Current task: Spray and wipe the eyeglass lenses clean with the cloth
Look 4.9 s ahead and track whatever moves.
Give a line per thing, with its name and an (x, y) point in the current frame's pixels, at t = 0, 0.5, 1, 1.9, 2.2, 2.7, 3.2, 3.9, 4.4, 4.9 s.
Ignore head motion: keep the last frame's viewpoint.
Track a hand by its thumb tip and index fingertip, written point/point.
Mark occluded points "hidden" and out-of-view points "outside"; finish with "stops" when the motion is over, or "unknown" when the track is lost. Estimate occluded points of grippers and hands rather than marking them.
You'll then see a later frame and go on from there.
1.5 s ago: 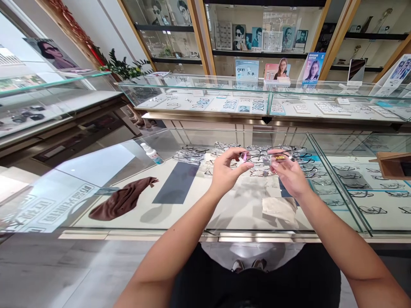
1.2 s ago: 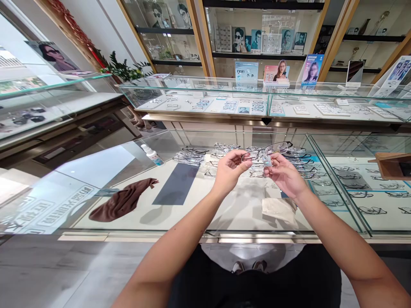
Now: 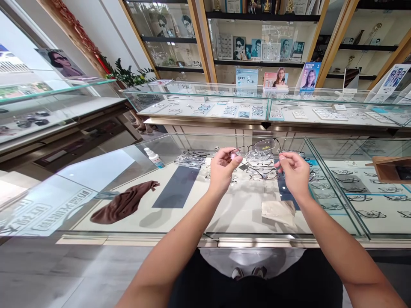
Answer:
thin black-framed eyeglasses: (256, 149) (256, 156) (267, 184) (290, 166) (289, 165) (289, 165) (292, 160) (265, 171) (267, 165) (274, 159)
small white spray bottle: (154, 158) (154, 158) (154, 158) (157, 153) (157, 152) (160, 154) (172, 137) (241, 169) (245, 174) (207, 146)
left hand: (242, 155)/(236, 151) (242, 162)/(236, 151) (259, 196)/(258, 179) (152, 138)/(153, 141) (147, 150)/(148, 152) (168, 153)/(151, 149) (181, 132)/(176, 133) (244, 159)/(243, 177) (256, 170)/(246, 184) (211, 140)/(214, 148)
right hand: (279, 154)/(280, 156) (283, 163)/(280, 165) (280, 174)/(272, 185) (293, 165)/(294, 174) (291, 163)/(294, 170) (293, 163)/(295, 170) (297, 158)/(296, 166) (263, 173)/(264, 178) (267, 168)/(267, 173) (276, 161)/(277, 165)

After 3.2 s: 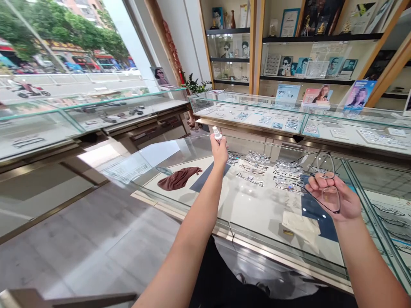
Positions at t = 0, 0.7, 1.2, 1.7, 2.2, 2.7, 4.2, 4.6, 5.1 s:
thin black-framed eyeglasses: (326, 179) (294, 183) (296, 178) (305, 174) (306, 173) (306, 174) (317, 168) (319, 168) (314, 172)
small white spray bottle: (218, 137) (272, 175) (274, 181) (245, 149) (211, 148) hidden (211, 152) stops
cream cleaning cloth: (301, 228) (301, 228) (301, 228) (301, 228) (301, 228) (301, 228) (303, 234) (302, 229) (288, 185)
left hand: (225, 134)/(221, 134) (276, 167)/(269, 184) (285, 180)/(271, 191) (248, 144)/(248, 152) (216, 150)/(213, 147) unknown
right hand: (332, 178)/(329, 186) (292, 185)/(291, 190) (297, 180)/(295, 186) (307, 176)/(307, 181) (309, 176)/(308, 179) (309, 175)/(309, 179) (320, 169)/(319, 174) (321, 168)/(320, 173) (319, 171)/(315, 177)

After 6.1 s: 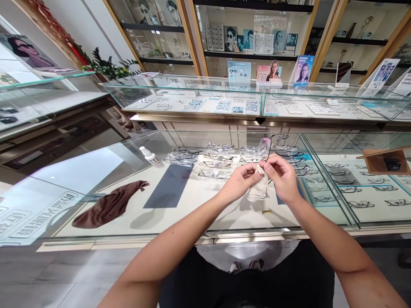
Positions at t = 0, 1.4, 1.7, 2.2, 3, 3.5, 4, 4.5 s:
cream cleaning cloth: (258, 184) (256, 171) (256, 174) (256, 181) (257, 183) stops
left hand: (266, 173)/(260, 174) (263, 174)/(263, 168) (257, 163)/(252, 166) (255, 164)/(253, 167) (254, 167)/(253, 166) (254, 165)/(256, 166) (254, 167)/(256, 169) (254, 168)/(255, 171)
right hand: (264, 164)/(264, 168) (256, 168)/(249, 164) (261, 164)/(257, 172) (258, 169)/(255, 176) (255, 172)/(255, 179) (256, 172)/(252, 176) (257, 171)/(256, 178) (257, 170)/(258, 179)

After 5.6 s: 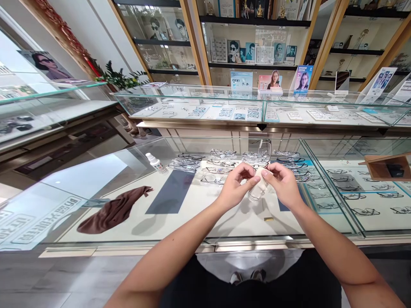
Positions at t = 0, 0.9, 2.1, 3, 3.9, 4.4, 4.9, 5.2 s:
thin black-framed eyeglasses: (263, 163) (263, 163) (273, 109) (275, 111) (270, 113) (271, 112) (270, 115) (258, 125)
cream cleaning cloth: (258, 184) (258, 184) (264, 129) (266, 132) (262, 139) (259, 139) (245, 130) (243, 130)
left hand: (262, 177)/(252, 176) (265, 179)/(262, 180) (277, 122)/(270, 130) (275, 124)/(267, 138) (274, 134)/(268, 137) (267, 116)/(266, 131) (231, 95)/(247, 113) (240, 100)/(252, 118)
right hand: (261, 170)/(266, 175) (265, 168)/(265, 171) (271, 108)/(270, 115) (273, 111)/(272, 119) (270, 110)/(270, 120) (264, 112)/(269, 124) (272, 115)/(276, 122) (253, 129)/(256, 135)

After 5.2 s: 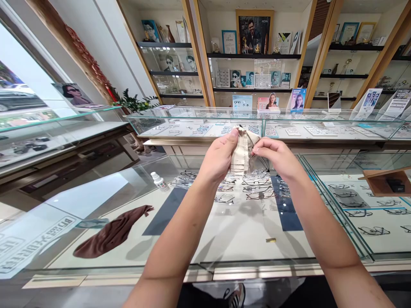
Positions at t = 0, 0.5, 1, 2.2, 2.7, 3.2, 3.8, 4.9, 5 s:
thin black-framed eyeglasses: (256, 145) (252, 145) (254, 144) (270, 140) (261, 132) (248, 142) (261, 144) (257, 131) (256, 131)
cream cleaning cloth: (242, 150) (242, 153) (245, 151) (224, 152) (232, 150) (227, 144) (239, 149) (207, 139) (206, 139)
left hand: (239, 125)/(250, 138) (257, 143)/(249, 139) (254, 143)/(251, 139) (220, 113)/(226, 140) (219, 119)/(231, 129) (209, 117)/(229, 121) (262, 158)/(254, 132) (240, 141)/(222, 125) (239, 141)/(220, 124)
right hand: (252, 148)/(254, 155) (250, 152)/(254, 158) (255, 147)/(258, 154) (268, 140)/(272, 145) (261, 143)/(265, 147) (245, 163)/(241, 166) (269, 152)/(277, 157) (293, 124)/(291, 128) (287, 131)/(286, 124)

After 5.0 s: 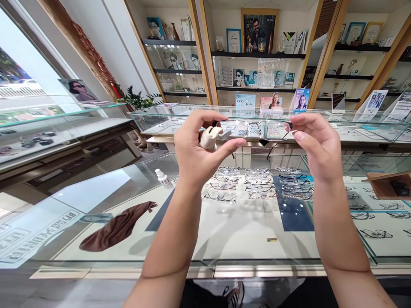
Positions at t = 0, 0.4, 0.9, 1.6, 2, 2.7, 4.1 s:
thin black-framed eyeglasses: (262, 130) (262, 129) (261, 129) (255, 133) (252, 131) (249, 130) (255, 134)
cream cleaning cloth: (212, 137) (210, 137) (206, 136) (206, 136) (204, 135) (203, 134) (206, 136)
right hand: (293, 131)/(292, 124) (301, 126)/(300, 124) (304, 124)/(300, 132) (302, 125)/(296, 139) (302, 124)/(298, 139) (299, 126)/(292, 141) (286, 134)/(296, 134)

